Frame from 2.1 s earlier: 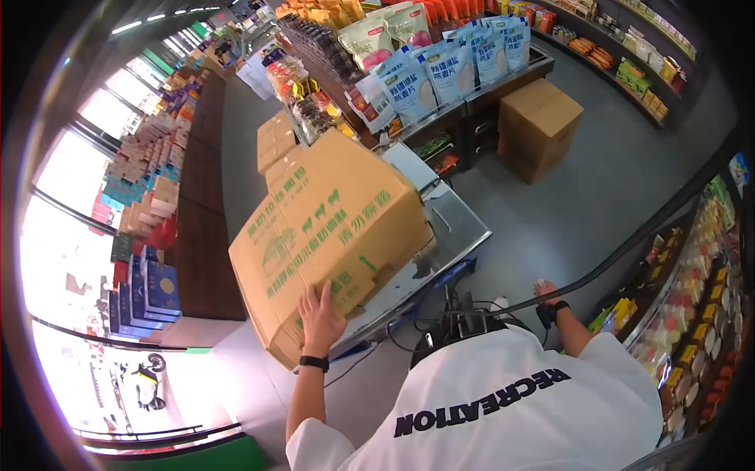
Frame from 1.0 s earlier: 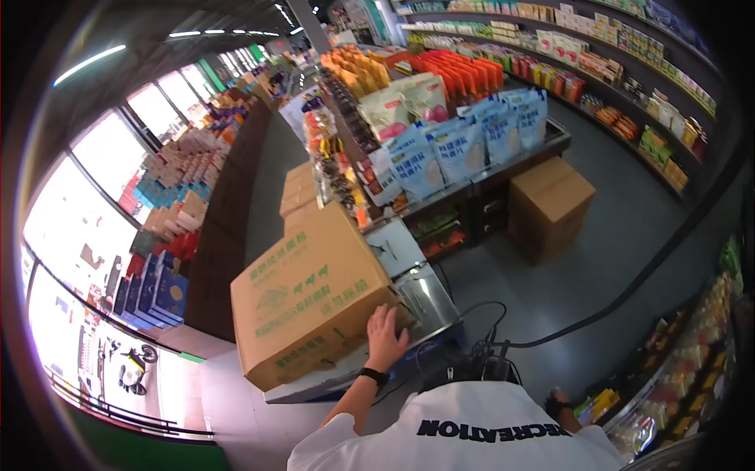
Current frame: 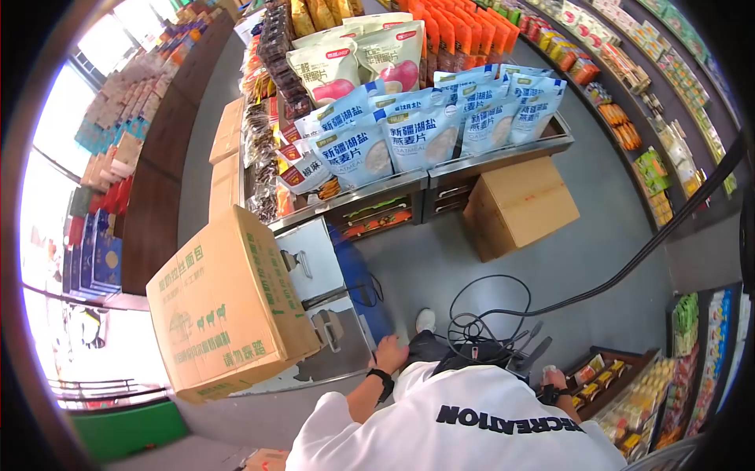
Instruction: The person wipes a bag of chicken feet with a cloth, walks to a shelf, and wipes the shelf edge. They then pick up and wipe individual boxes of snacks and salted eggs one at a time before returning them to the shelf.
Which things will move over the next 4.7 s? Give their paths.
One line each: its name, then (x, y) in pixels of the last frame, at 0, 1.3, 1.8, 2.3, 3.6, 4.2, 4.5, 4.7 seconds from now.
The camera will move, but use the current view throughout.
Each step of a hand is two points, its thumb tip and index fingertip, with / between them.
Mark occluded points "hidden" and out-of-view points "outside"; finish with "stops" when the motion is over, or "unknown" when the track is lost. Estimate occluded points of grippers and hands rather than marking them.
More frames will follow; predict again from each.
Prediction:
white wiping cloth: (550, 373) (528, 254) (527, 245) (486, 90) (370, 70) (366, 78) (365, 47) (324, 80)
white bag of chicken feet: (307, 174) (309, 167) (296, 161) (236, 112) (333, 121) (337, 109) (338, 107) (324, 118)
left hand: (406, 348)/(396, 337) (307, 165)/(298, 155) (270, 164)/(273, 163) (197, 145)/(198, 143) (289, 137)/(280, 133) (292, 107)/(300, 107) (289, 108)/(295, 106) (299, 106)/(303, 105)
right hand: (544, 373)/(543, 375) (529, 259)/(532, 259) (521, 244)/(526, 246) (487, 92)/(484, 87) (366, 78)/(365, 74) (368, 87)/(363, 82) (363, 59)/(360, 50) (342, 80)/(330, 69)

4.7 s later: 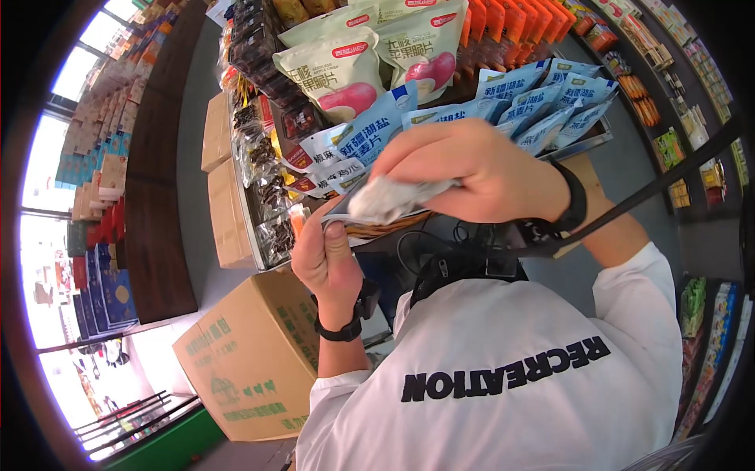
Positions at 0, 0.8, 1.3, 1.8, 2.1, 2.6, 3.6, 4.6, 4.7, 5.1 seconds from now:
white wiping cloth: (387, 199) (425, 224) (405, 223) (383, 248) (383, 245) (354, 262) (356, 219) (452, 118) (461, 109) (441, 125)
white bag of chicken feet: (372, 212) (366, 242) (359, 245) (344, 259) (334, 262) (333, 266) (339, 265) (319, 156) (324, 150) (309, 164)
left hand: (336, 221)/(335, 201) (300, 269)/(307, 245) (310, 270)/(314, 248) (300, 282)/(302, 259) (284, 294)/(289, 268) (300, 281)/(309, 267) (305, 269)/(306, 259) (268, 247)/(274, 222) (262, 249)/(266, 226) (234, 257)/(238, 222)
right hand: (421, 195)/(397, 175) (450, 222)/(440, 221) (420, 230)/(408, 218) (406, 241)/(389, 239) (405, 239)/(389, 237) (378, 260)/(364, 258) (376, 242)/(359, 219) unknown

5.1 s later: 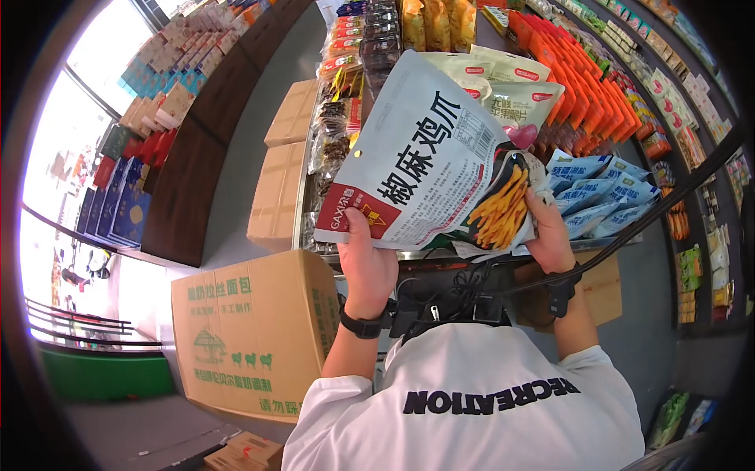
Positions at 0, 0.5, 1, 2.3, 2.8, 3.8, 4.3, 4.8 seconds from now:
white wiping cloth: (537, 179) (516, 151) (402, 179) (421, 199) (430, 185) (504, 414) (469, 443) (416, 465)
white bag of chicken feet: (431, 167) (407, 173) (393, 207) (376, 240) (376, 238) (404, 233) hidden hidden
left hand: (345, 210)/(355, 183) (356, 199)/(369, 183) (353, 224)/(362, 206) (320, 236)/(325, 233) (344, 230)/(342, 231) (382, 226)/(383, 224) (467, 302)/(462, 288) (506, 349)/(507, 345)
right hand: (533, 189)/(517, 174) (511, 167)/(513, 134) (416, 180)/(419, 165) (405, 210)/(398, 203) (424, 187)/(422, 183) (509, 409)/(508, 410) (467, 441)/(469, 443) (414, 469)/(412, 468)

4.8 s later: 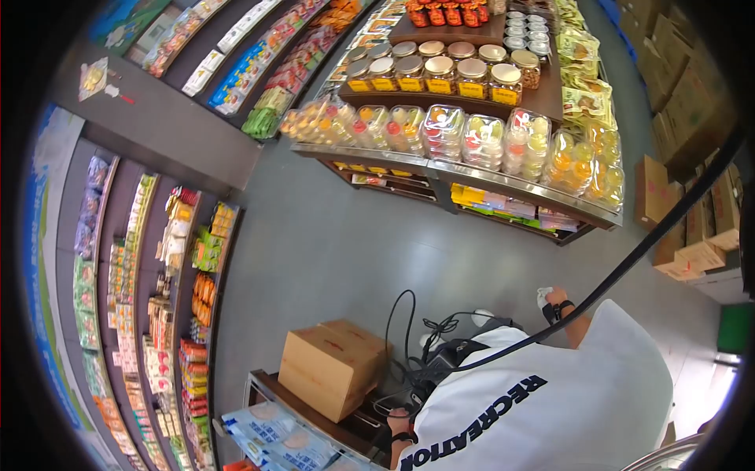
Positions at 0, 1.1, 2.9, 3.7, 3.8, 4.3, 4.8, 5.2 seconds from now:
white wiping cloth: (544, 297) (415, 194) (250, 160) (204, 157) (192, 158) (154, 172) stops
left hand: (407, 411)/(405, 412) (313, 285)/(316, 287) (248, 247)/(250, 250) (173, 209)/(174, 209) (164, 204)/(164, 205) (137, 175)/(135, 176) stops
right hand: (549, 295)/(550, 290) (416, 191)/(412, 191) (250, 159)/(250, 160) (202, 156)/(203, 155) (191, 157)/(192, 157) (155, 171)/(153, 171) stops

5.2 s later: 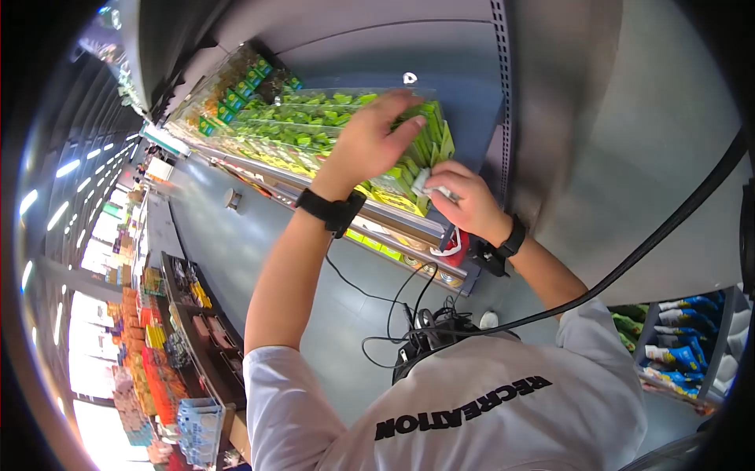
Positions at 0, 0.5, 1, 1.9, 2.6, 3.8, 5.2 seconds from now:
white wiping cloth: (429, 185) (436, 199) (437, 208) (489, 230) (492, 243) (503, 290) (511, 249)
green snack box: (407, 183) (407, 183) (407, 183) (401, 183) (415, 181) (434, 233) (406, 175)
left hand: (416, 120)/(417, 99) (418, 123)/(416, 102) (412, 119)/(404, 96) (416, 188)/(402, 148) (358, 175)/(340, 148) (396, 244)/(363, 212) (428, 129)/(386, 96)
right hand: (435, 194)/(431, 186) (436, 203)/(433, 197) (435, 209)/(434, 203) (490, 225)/(488, 220) (494, 239)/(493, 233) (517, 274)/(513, 267) (521, 240)/(513, 234)

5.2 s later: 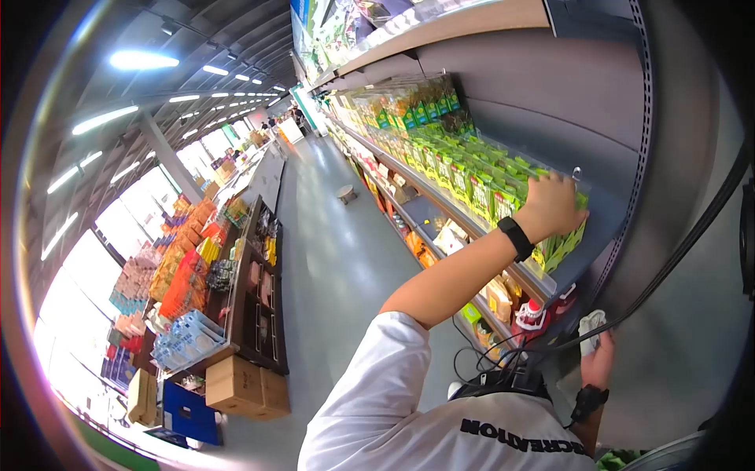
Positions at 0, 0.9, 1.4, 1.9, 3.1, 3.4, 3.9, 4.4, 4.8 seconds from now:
white wiping cloth: (591, 330) (585, 333) (588, 335) (616, 312) (624, 339) (615, 346) (615, 344) (605, 337) (599, 336)
green snack box: (571, 230) (571, 230) (600, 226) (604, 247) (630, 254) (616, 240) (614, 231) (604, 249) (591, 237)
left hand: (583, 212)/(565, 177) (583, 224)/(573, 185) (599, 209)/(606, 174) (568, 175)/(586, 177) (612, 218)/(611, 192) (607, 207)/(601, 185) (610, 198)/(604, 173) (603, 224)/(599, 193) (586, 214)/(585, 183)
right hand: (601, 325)/(598, 319) (594, 330)/(590, 323) (600, 330)/(598, 324) (630, 304)/(628, 295) (636, 340)/(633, 324) (628, 344)/(625, 334) (627, 341)/(626, 331) (616, 333)/(613, 325) (611, 332)/(609, 324)

